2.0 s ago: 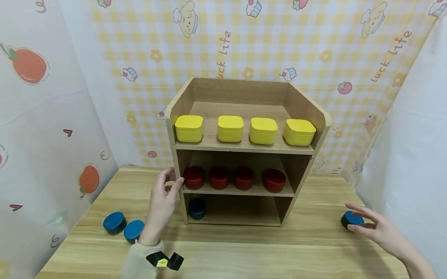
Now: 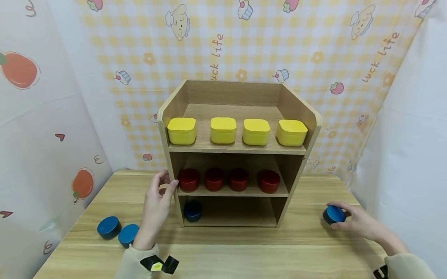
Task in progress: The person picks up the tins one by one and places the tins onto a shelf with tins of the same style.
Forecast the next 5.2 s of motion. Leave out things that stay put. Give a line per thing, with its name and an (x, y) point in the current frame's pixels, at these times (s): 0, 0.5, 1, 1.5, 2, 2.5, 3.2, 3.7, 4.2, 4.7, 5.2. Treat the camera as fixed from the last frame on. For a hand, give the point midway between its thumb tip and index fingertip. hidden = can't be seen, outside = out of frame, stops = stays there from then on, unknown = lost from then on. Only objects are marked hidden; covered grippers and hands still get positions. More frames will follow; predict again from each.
round blue tin: (334, 215) (313, 219) (294, 222) (291, 227) (271, 228) (246, 225) (227, 212) (218, 210) stops
right hand: (329, 217) (308, 221) (289, 225) (286, 231) (265, 230) (239, 226) (219, 214) (212, 210) stops

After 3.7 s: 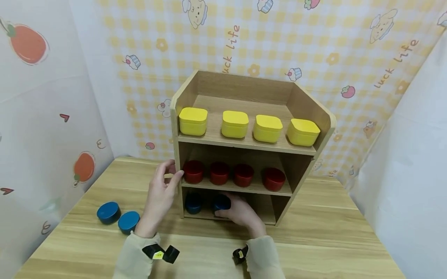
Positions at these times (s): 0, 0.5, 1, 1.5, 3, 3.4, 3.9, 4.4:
right hand: (214, 204) (212, 204) (211, 205) (213, 206) (289, 183) (310, 170) (302, 172) (298, 185)

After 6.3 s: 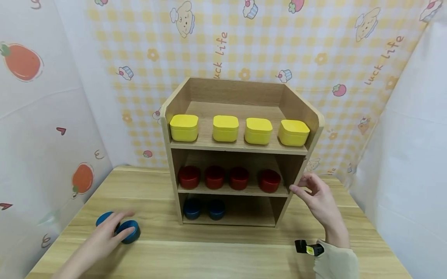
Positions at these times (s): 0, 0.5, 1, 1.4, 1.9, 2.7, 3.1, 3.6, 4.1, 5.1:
round blue tin: (129, 232) (129, 232) (128, 232) (130, 232) (151, 228) (192, 225) (208, 222) (230, 212) (244, 206) (242, 205)
left hand: (131, 223) (131, 227) (129, 232) (130, 232) (151, 229) (193, 227) (210, 224) (232, 215) (245, 207) (242, 206)

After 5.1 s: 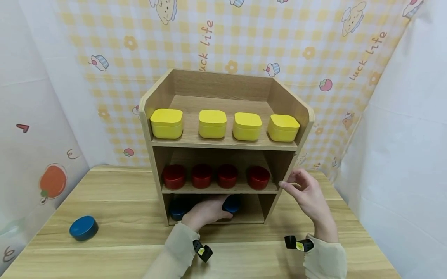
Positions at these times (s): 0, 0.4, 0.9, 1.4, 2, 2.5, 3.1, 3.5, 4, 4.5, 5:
left hand: (231, 205) (230, 208) (229, 210) (232, 207) (218, 222) (198, 225) (157, 219) (121, 216) (96, 214) (88, 216) (85, 224)

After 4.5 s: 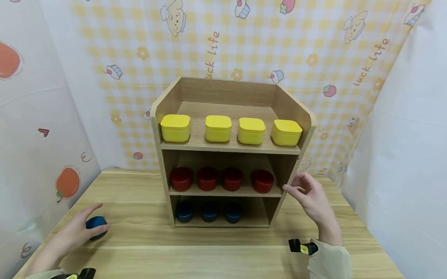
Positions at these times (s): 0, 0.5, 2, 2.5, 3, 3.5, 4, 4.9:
round blue tin: (96, 227) (95, 227) (115, 220) (144, 226) (163, 231) (181, 239) (213, 238) (249, 216)
left hand: (100, 215) (97, 223) (116, 218) (146, 227) (165, 235) (183, 241) (215, 240) (251, 219)

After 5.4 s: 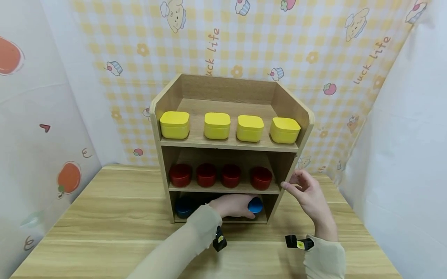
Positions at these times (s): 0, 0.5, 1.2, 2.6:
left hand: (257, 208) (260, 209) (258, 214) (247, 217)

